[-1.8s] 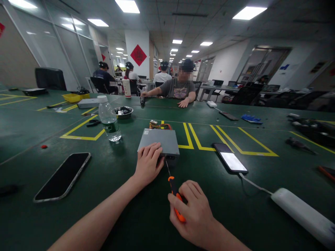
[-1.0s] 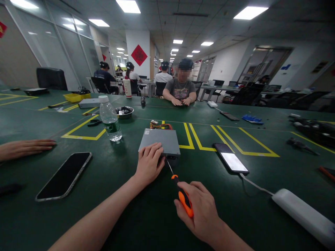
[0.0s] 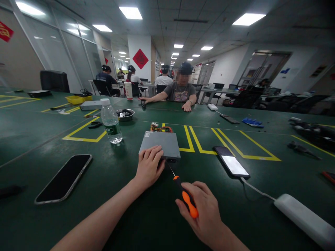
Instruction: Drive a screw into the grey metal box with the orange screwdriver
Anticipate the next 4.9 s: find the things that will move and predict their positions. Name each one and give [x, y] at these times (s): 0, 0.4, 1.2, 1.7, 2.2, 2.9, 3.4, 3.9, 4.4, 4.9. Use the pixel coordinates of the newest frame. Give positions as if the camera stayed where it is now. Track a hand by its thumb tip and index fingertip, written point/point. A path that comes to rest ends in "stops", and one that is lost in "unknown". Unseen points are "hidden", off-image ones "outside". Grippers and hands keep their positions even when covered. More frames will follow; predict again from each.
orange and black screwdriver: [181, 187] [178, 190] [176, 191] [176, 193] [172, 194] [175, 190] [176, 190] [179, 189] [174, 190] [178, 188]
right hand: [181, 198]/[180, 187] [179, 202]/[175, 194] [178, 200]/[172, 201] [176, 201]/[171, 201] [170, 201]/[165, 194] [174, 196]/[174, 189] [175, 198]/[176, 190] [180, 195]/[180, 192] [170, 196]/[180, 183] [177, 193]/[183, 188]

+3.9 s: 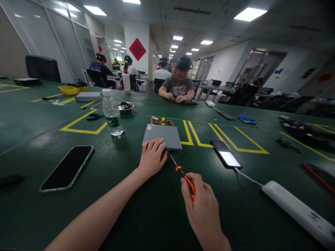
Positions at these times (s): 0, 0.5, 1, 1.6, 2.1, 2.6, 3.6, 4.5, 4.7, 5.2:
orange and black screwdriver: [183, 176] [179, 177] [182, 175] [183, 174] [181, 175] [182, 175] [191, 180] [192, 178] stops
right hand: [185, 180]/[184, 178] [176, 181]/[184, 171] [182, 179]/[186, 175] [181, 178]/[184, 174] [179, 177]/[182, 174] [180, 177]/[183, 173] [191, 187]/[189, 181] [193, 185]/[191, 178] stops

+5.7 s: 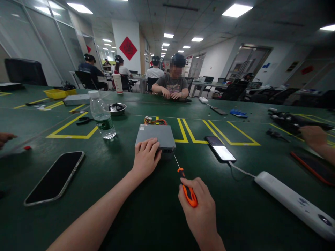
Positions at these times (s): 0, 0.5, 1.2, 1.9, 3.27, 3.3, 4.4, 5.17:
orange and black screwdriver: [184, 178] [186, 176] [186, 177] [185, 176] [175, 179] [174, 178] [174, 176] [172, 178]
right hand: [184, 187]/[180, 182] [188, 183]/[189, 178] [186, 185]/[185, 182] [184, 185]/[185, 179] [179, 188]/[175, 182] [177, 187]/[174, 182] [173, 182]/[177, 175] [173, 186]/[171, 184]

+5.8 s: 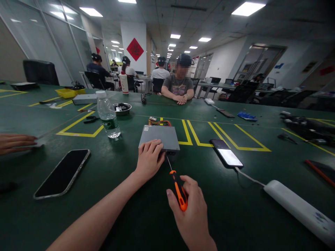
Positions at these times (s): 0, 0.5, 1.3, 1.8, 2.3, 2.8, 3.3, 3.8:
orange and black screwdriver: [175, 181] [176, 180] [185, 184] [187, 182] [184, 183] [187, 181] [188, 186] [188, 186]
right hand: [170, 188]/[179, 179] [171, 188]/[178, 177] [184, 192]/[182, 184] [185, 189]/[185, 181] [185, 190]/[181, 188] [187, 189]/[185, 186] [188, 195]/[190, 188] [187, 194]/[190, 188]

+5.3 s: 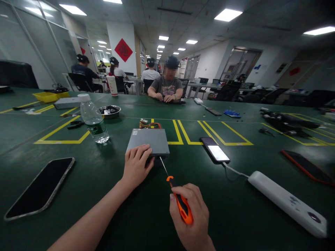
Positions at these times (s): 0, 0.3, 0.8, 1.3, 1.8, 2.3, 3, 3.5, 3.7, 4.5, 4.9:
orange and black screwdriver: [174, 188] [217, 169] [173, 190] [162, 189] [159, 189] [163, 187] [162, 188] [161, 189] [160, 190] [175, 190] [174, 189]
right hand: [175, 195]/[172, 192] [220, 177]/[220, 169] [173, 201]/[168, 195] [162, 199]/[157, 193] [160, 198]/[154, 195] [164, 196]/[160, 189] [162, 198]/[157, 189] [162, 200]/[157, 188] [155, 200]/[157, 187] [173, 201]/[168, 192] [174, 200]/[169, 191]

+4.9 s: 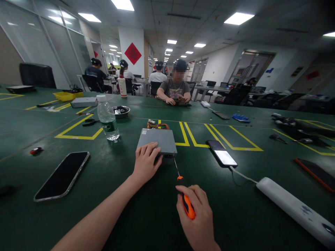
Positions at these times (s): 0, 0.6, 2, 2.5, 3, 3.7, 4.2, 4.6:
orange and black screwdriver: [183, 186] [180, 187] [184, 185] [176, 186] [174, 184] [172, 185] [173, 184] [175, 183]
right hand: [182, 196]/[178, 188] [181, 197]/[176, 191] [183, 195]/[185, 188] [177, 199]/[174, 191] [174, 198]/[172, 188] [171, 196]/[169, 189] [173, 195]/[173, 186] [174, 194]/[177, 184]

